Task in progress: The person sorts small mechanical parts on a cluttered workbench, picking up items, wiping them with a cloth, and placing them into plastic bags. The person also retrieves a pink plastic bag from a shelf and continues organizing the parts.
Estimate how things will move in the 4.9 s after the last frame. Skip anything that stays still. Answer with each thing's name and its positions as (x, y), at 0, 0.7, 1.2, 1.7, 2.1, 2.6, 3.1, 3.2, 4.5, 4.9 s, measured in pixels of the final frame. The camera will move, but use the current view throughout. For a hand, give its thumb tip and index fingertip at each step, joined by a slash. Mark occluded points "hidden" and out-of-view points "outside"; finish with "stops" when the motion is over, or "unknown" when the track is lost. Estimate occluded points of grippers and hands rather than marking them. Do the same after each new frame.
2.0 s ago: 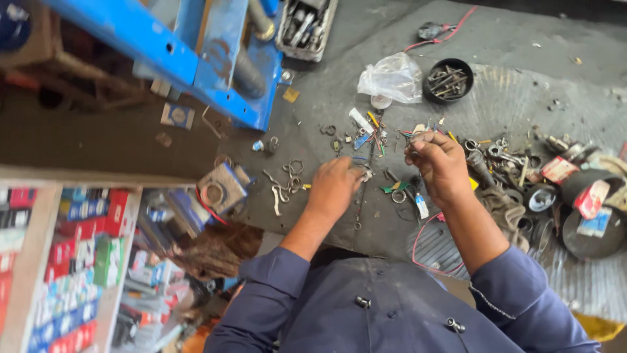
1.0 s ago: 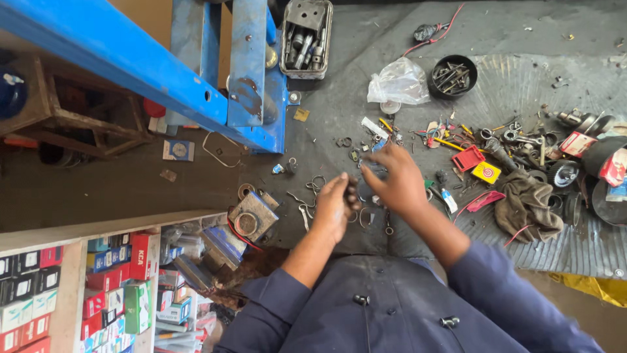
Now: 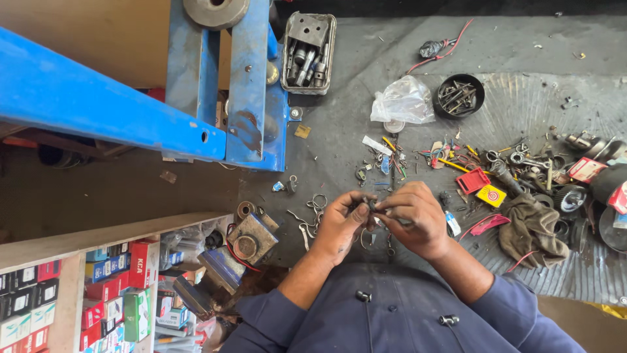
dark metal bushing ring: (370, 205) (383, 220) (381, 224) (360, 205) (251, 97) (249, 80) stops
left hand: (365, 206)/(374, 199) (375, 227)/(373, 218) (373, 225)/(374, 223) (352, 216)/(353, 206) (335, 218)/(341, 206) (328, 233)/(334, 217) (337, 203)/(343, 215) (337, 201)/(343, 214) (323, 190)/(330, 199) (322, 195)/(328, 195)
right hand: (377, 215)/(393, 213) (394, 224)/(409, 211) (391, 229)/(396, 210) (371, 208)/(370, 196) (255, 91)/(260, 82) (358, 114)/(365, 107) (385, 186)/(392, 156) (377, 187)/(385, 154) (386, 160)/(390, 153) (390, 165)/(398, 160)

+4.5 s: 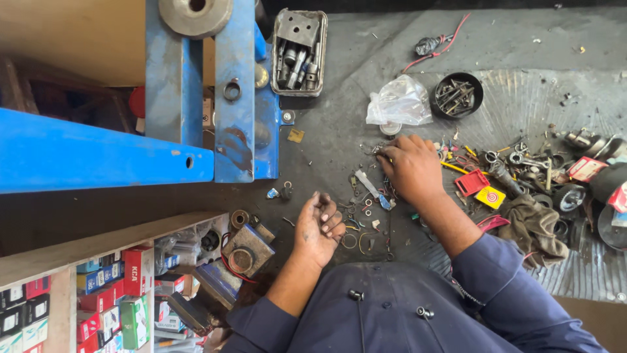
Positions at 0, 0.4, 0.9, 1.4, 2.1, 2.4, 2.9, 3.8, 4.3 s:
handful of small nuts and washers: hidden (323, 220) (334, 209) (343, 209) (356, 209) (359, 211) (347, 224) (347, 217) (344, 214)
left hand: (317, 193)/(325, 202) (316, 197)/(322, 197) (328, 196)/(336, 196) (359, 219)/(358, 213) (353, 204)/(360, 208) (356, 197)/(363, 206) (343, 200)/(352, 214) (349, 198)/(359, 199) (347, 198)/(359, 196)
right hand: (380, 160)/(384, 152) (384, 165)/(392, 159) (450, 106)/(451, 101) (374, 212)/(366, 201) (386, 215)/(387, 205) (381, 220)/(381, 209) (375, 190)/(384, 163) (382, 167)/(385, 156) (376, 165)/(376, 157)

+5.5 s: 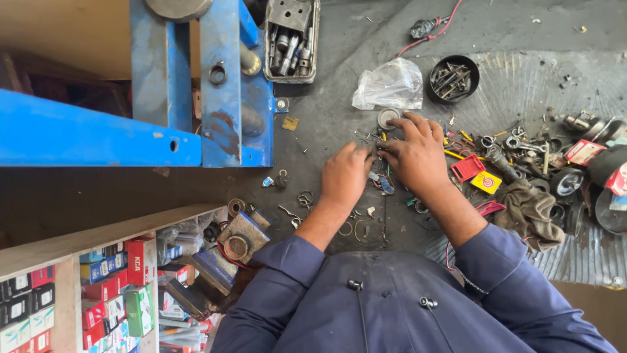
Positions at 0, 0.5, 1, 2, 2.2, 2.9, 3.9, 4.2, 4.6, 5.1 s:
dirty olive-brown rag: (529, 215) (529, 215) (529, 215) (529, 215) (529, 215) (529, 215) (524, 204) (520, 203) (533, 208) (528, 205)
left hand: (373, 159)/(368, 151) (371, 161)/(363, 158) (369, 140)/(367, 132) (376, 153)/(371, 146) (384, 171)/(383, 170) (398, 202)/(396, 209) (525, 224)/(523, 221) (525, 220)/(524, 226) (518, 218)/(526, 231) (515, 215)/(511, 227)
right hand: (383, 156)/(381, 148) (381, 153)/(386, 145) (381, 157)/(387, 145) (395, 170)/(402, 152) (393, 182)/(392, 165) (402, 207)/(411, 203) (548, 228)/(534, 222) (539, 227)/(536, 215) (548, 232)/(558, 228) (548, 229)/(548, 222)

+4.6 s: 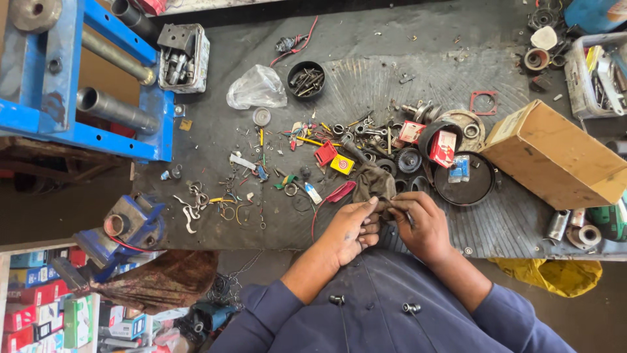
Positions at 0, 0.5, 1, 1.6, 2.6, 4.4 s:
dirty olive-brown rag: (375, 187) (376, 186) (377, 186) (375, 186) (385, 191) (387, 194)
left hand: (373, 199)/(381, 212) (373, 198)/(371, 209) (379, 196)/(378, 209) (384, 207)/(386, 210) (379, 188)/(383, 191) (341, 160)/(353, 135)
right hand: (392, 209)/(395, 203) (395, 207)/(394, 200) (393, 204)/(396, 199) (393, 215)/(395, 207) (403, 199)/(395, 188) unknown

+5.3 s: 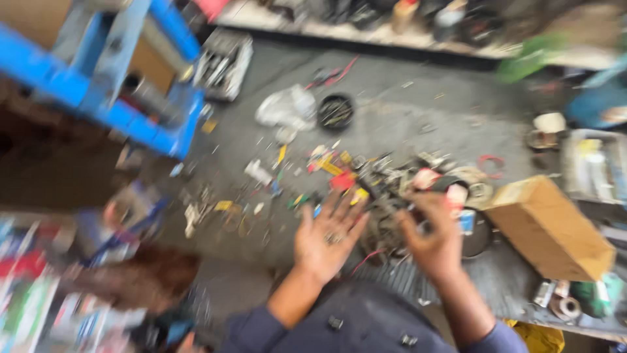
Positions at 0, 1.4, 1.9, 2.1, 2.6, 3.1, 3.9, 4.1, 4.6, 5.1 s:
thin green disc: (529, 59) (503, 93) outside outside hidden hidden hidden hidden hidden hidden
handful of small nuts and washers: (334, 237) (315, 243) (317, 225) (319, 219) (316, 225) hidden hidden hidden (255, 230) hidden
left hand: (304, 201)/(340, 189) (297, 206)/(319, 212) (300, 190)/(321, 192) (301, 189)/(324, 189) (286, 193)/(324, 186) (268, 210)/(275, 234) (248, 183)/(250, 174) (235, 195)/(240, 190) (259, 202)/(261, 210) outside
right hand: (403, 215)/(409, 197) (508, 92)/(521, 90) outside outside (423, 158)/(424, 131) (338, 240)/(333, 228) (266, 165)/(263, 157) (262, 164)/(258, 159) (256, 221)/(262, 204) (443, 323)/(422, 308)

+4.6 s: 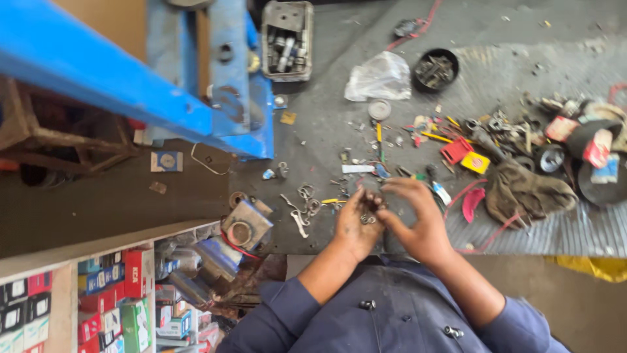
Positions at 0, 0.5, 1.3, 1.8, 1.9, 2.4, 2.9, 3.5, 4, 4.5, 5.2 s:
round grey metal cap: (379, 110) (379, 110) (379, 110) (379, 110) (379, 110) (379, 110) (388, 110) (376, 208) (294, 289) hidden hidden
left hand: (361, 187)/(369, 196) outside/(617, 317) (605, 249)/(596, 278) (515, 253)/(511, 274) (501, 256)/(497, 276) (401, 231)/(400, 220) (340, 226)/(343, 214) (380, 229)/(372, 194) (299, 305)/(299, 278) (222, 293)/(230, 286) (257, 330)/(247, 319)
right hand: (389, 212)/(390, 192) (605, 275)/(582, 265) (611, 268)/(552, 265) (529, 268)/(522, 262) (521, 271)/(514, 265) (488, 238)/(471, 215) (390, 125)/(393, 118) (385, 218)/(389, 213) (395, 217)/(394, 210) (371, 226)/(371, 215) (315, 218)/(317, 200)

